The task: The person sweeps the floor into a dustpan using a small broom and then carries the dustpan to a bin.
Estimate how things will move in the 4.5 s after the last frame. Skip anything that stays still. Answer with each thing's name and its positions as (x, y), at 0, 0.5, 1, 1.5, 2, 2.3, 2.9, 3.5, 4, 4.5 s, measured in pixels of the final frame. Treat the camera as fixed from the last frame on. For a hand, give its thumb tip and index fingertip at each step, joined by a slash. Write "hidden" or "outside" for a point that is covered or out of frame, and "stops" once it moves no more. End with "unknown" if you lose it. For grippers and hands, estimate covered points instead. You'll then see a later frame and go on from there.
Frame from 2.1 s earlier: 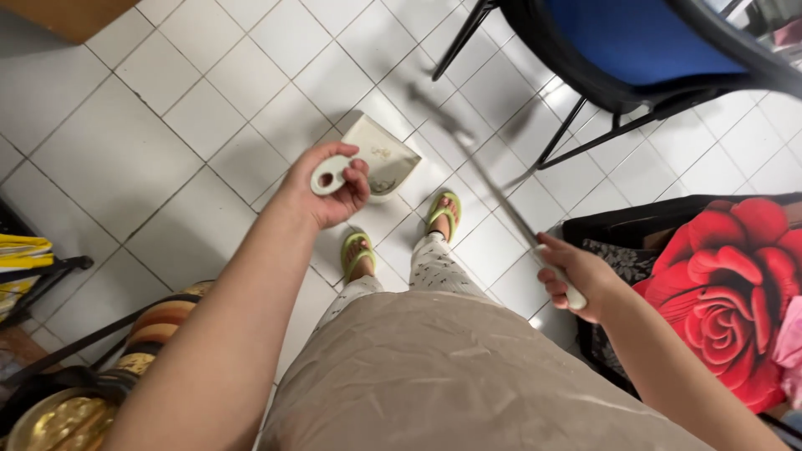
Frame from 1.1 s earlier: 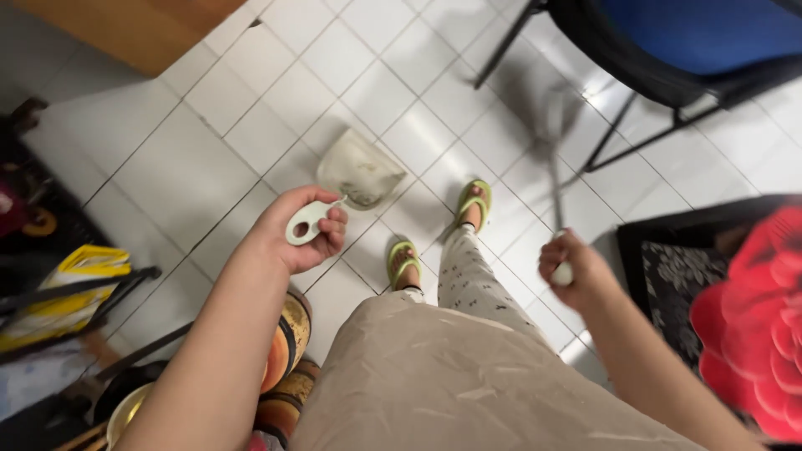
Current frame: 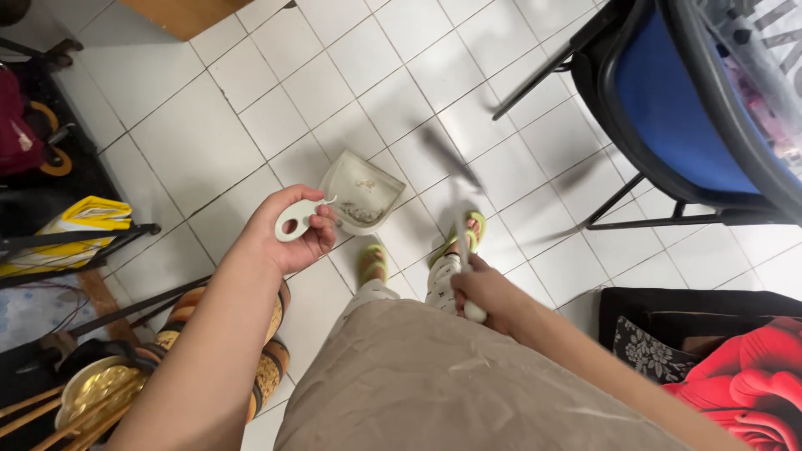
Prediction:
white long-handled dustpan: (360, 195) (279, 146) (137, 108) (94, 90) (87, 65) (89, 35) (45, 11) outside outside outside
small white broom with metal handle: (460, 225) (404, 105) (350, 124) (220, 110) outside (308, 53) outside (115, 54) outside (1, 21)
left hand: (317, 194)/(319, 204) (260, 158)/(267, 167) (92, 101)/(107, 122) (73, 85)/(87, 97) (31, 91)/(47, 127) (29, 43)/(42, 78) outside outside outside outside
right hand: (458, 283)/(467, 256) (451, 170)/(448, 147) (349, 183)/(358, 175) (269, 117)/(272, 114) (365, 20)/(370, 16) (353, 131)/(347, 123) outside (137, 82)/(152, 82) outside/(5, 22) (40, 29)/(51, 38)

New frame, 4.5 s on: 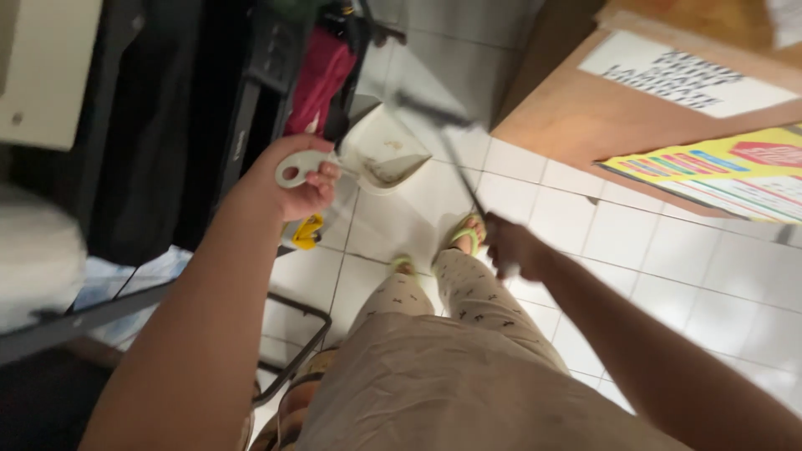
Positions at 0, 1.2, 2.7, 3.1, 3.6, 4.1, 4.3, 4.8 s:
white long-handled dustpan: (378, 152) (351, 113) outside outside outside outside outside outside
small white broom with metal handle: (461, 175) (458, 289) outside outside outside outside outside outside
left hand: (326, 149)/(319, 156) (298, 111)/(292, 115) outside outside outside outside outside outside
right hand: (493, 237)/(484, 229) (449, 394)/(460, 366) outside outside outside outside outside outside

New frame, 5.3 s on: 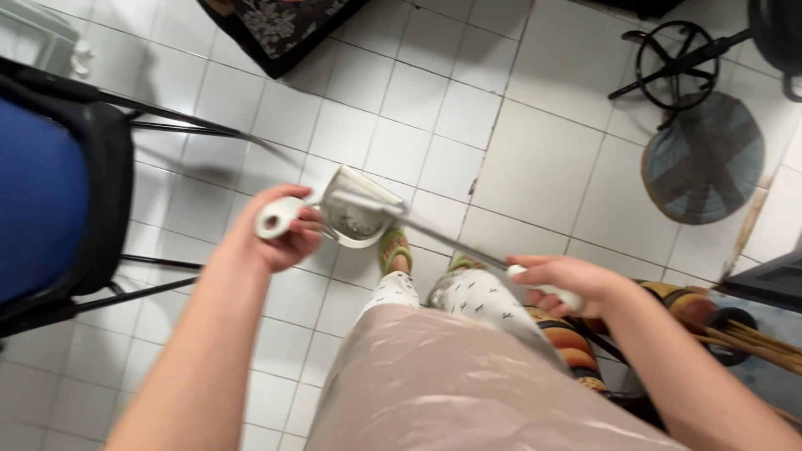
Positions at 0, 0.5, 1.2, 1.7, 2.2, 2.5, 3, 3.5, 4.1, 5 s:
white long-handled dustpan: (355, 213) (361, 144) (449, 75) (439, 80) (427, 96) (418, 90) (413, 81) (432, 92) outside outside
small white broom with metal handle: (451, 244) (570, 101) (505, 124) (575, 23) (527, 100) (506, 132) (609, 88) (507, 108) outside outside
left hand: (305, 192)/(299, 209) (362, 160)/(358, 176) (450, 29)/(446, 46) (401, 83)/(400, 104) (405, 74)/(403, 93) (388, 86)/(387, 104) (386, 65)/(380, 82) (436, 19)/(431, 29) outside outside
right hand: (515, 279)/(505, 260) (627, 142)/(626, 135) (563, 148)/(540, 138) (638, 38)/(618, 35) (562, 148)/(550, 125) (600, 132)/(564, 127) (604, 138)/(616, 130) (571, 134)/(544, 125) outside outside

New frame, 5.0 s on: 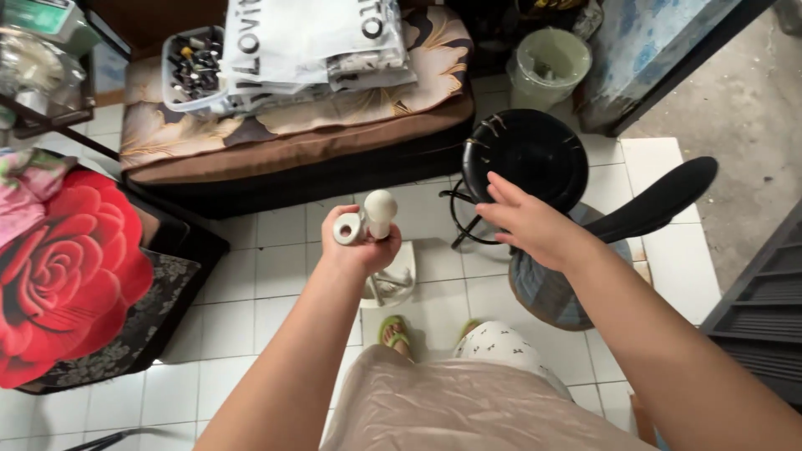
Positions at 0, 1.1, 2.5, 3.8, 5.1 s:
white long-handled dustpan: (386, 273) (518, 243) (287, 441) (595, 230) outside
small white broom with metal handle: (380, 232) (495, 234) (255, 435) (617, 258) (755, 108)
black round stool with backrest: (529, 163) (517, 177) (319, 254) (305, 267) (305, 267)
left hand: (355, 206)/(366, 211) (466, 219)/(472, 225) (205, 445)/(223, 447) (597, 220)/(605, 233) (643, 95)/(630, 99)
right hand: (487, 206)/(495, 177) (664, 193)/(683, 193) (384, 268)/(383, 273) (616, 234)/(604, 251) (763, 151)/(760, 148)

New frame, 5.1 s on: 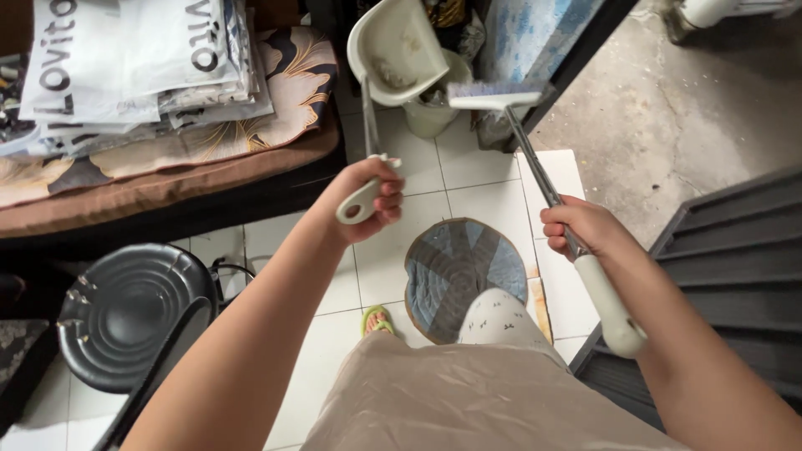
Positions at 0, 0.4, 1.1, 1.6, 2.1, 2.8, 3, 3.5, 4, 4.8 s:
white long-handled dustpan: (388, 65) (458, 35) (489, 39) (506, 32) (482, 49) (346, 350) (323, 404) (310, 423) (294, 418) (287, 359)
small white broom with metal handle: (536, 169) (582, 130) (627, 110) (618, 125) (583, 165) (491, 192) (432, 228) (403, 379) (361, 241) (379, 250)
left hand: (392, 173)/(381, 177) (468, 193)/(450, 174) (492, 212)/(467, 192) (487, 199)/(463, 178) (498, 284)/(471, 251) (374, 435)/(378, 433) outside outside outside (259, 392)/(271, 401)
right hand: (544, 214)/(544, 210) (589, 157)/(594, 158) (635, 128)/(645, 128) (621, 133)/(622, 137) (588, 173)/(593, 169) (492, 190)/(493, 196) (451, 243)/(452, 241) (427, 361)/(432, 358) (398, 253)/(389, 241) (427, 224)/(409, 222)

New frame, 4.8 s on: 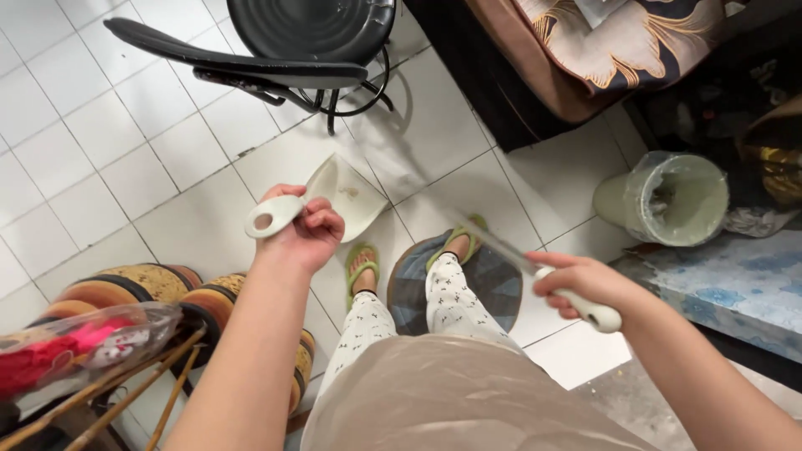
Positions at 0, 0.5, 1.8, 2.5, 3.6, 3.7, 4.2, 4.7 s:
white long-handled dustpan: (341, 200) (328, 213) (317, 255) (322, 257) (594, 249) (642, 227) (753, 183) (769, 91)
small white broom with metal handle: (482, 236) (434, 250) (441, 299) (396, 306) (706, 313) (720, 321) (755, 279) outside
left hand: (299, 189)/(296, 204) (301, 204)/(303, 214) (277, 240)/(268, 256) (292, 245)/(310, 250) (630, 238)/(622, 245) (663, 238)/(651, 244) outside/(798, 151) outside
right hand: (538, 286)/(526, 255) (450, 311)/(446, 281) (486, 348)/(479, 316) (404, 355)/(411, 318) (752, 317)/(743, 313) (773, 319)/(766, 316) outside outside

